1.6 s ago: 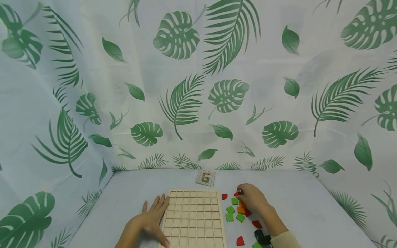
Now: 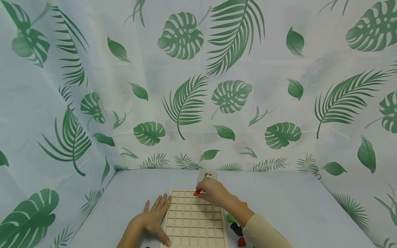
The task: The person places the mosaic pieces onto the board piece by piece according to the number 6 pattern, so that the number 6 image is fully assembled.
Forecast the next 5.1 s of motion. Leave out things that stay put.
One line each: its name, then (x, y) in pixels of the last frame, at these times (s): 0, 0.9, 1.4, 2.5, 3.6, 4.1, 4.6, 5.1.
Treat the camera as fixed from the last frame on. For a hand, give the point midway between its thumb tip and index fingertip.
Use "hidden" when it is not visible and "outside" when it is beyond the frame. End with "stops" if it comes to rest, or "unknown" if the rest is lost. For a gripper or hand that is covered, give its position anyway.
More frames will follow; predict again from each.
red quarter-circle mosaic piece: (197, 193) (190, 197) (189, 199) (188, 200) (194, 201) stops
right hand: (204, 195) (197, 199) (196, 200) (196, 201) (212, 186) (228, 187) (238, 189) (245, 196)

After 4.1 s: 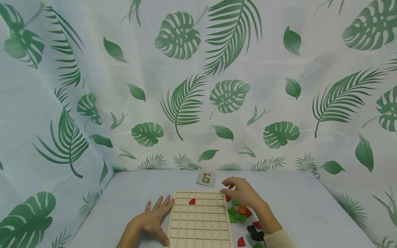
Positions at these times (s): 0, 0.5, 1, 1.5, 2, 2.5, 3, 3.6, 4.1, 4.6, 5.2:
orange square mosaic piece: (243, 205) (243, 205) (243, 205) (243, 205) (242, 205) (242, 203) (240, 201) (231, 183) (223, 182) (213, 182) (203, 183)
right hand: (227, 187) (237, 189) (244, 196) (246, 203) (248, 204) (249, 204) (246, 200) (237, 183) (228, 183) (218, 182) (208, 183)

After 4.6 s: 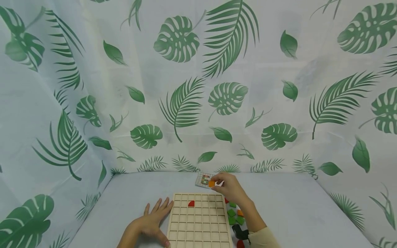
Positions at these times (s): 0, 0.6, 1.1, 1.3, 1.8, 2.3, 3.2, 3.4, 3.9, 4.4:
orange square mosaic piece: (212, 184) (202, 185) (200, 188) (199, 191) (198, 197) (199, 201) stops
right hand: (217, 184) (207, 185) (205, 188) (204, 190) (204, 196) (204, 199) (204, 202) (204, 203) (204, 203) (205, 197)

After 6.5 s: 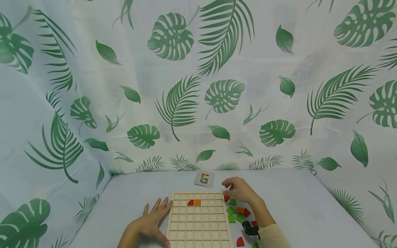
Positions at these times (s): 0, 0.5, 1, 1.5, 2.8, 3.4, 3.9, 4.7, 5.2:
red quarter-circle mosaic piece: (226, 198) (226, 198) (227, 196) (226, 189) (214, 184) (209, 188) (206, 194) (205, 201) (205, 202)
right hand: (229, 189) (232, 195) (233, 199) (232, 191) (220, 182) (214, 187) (211, 192) (210, 199) (210, 200)

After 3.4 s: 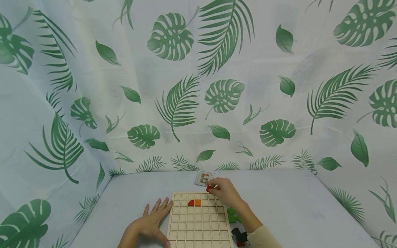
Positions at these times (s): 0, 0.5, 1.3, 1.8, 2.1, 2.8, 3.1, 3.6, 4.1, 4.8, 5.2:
red quarter-circle mosaic piece: (209, 188) (206, 194) (205, 201) stops
right hand: (214, 187) (211, 192) (210, 199) (210, 200) (210, 202) (210, 203) (211, 202) (213, 195) (219, 191) (226, 191) (232, 192)

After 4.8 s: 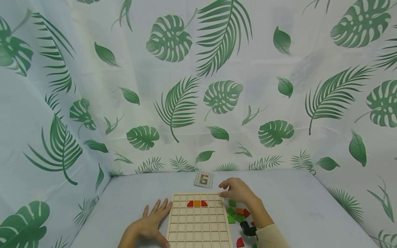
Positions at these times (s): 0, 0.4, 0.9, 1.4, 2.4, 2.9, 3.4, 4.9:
green square mosaic piece: (232, 203) (232, 203) (232, 203) (231, 203) (229, 201) (225, 197) (215, 189) (192, 197)
right hand: (226, 191) (231, 193) (235, 197) (236, 201) (235, 202) (231, 196) (219, 190) (197, 197)

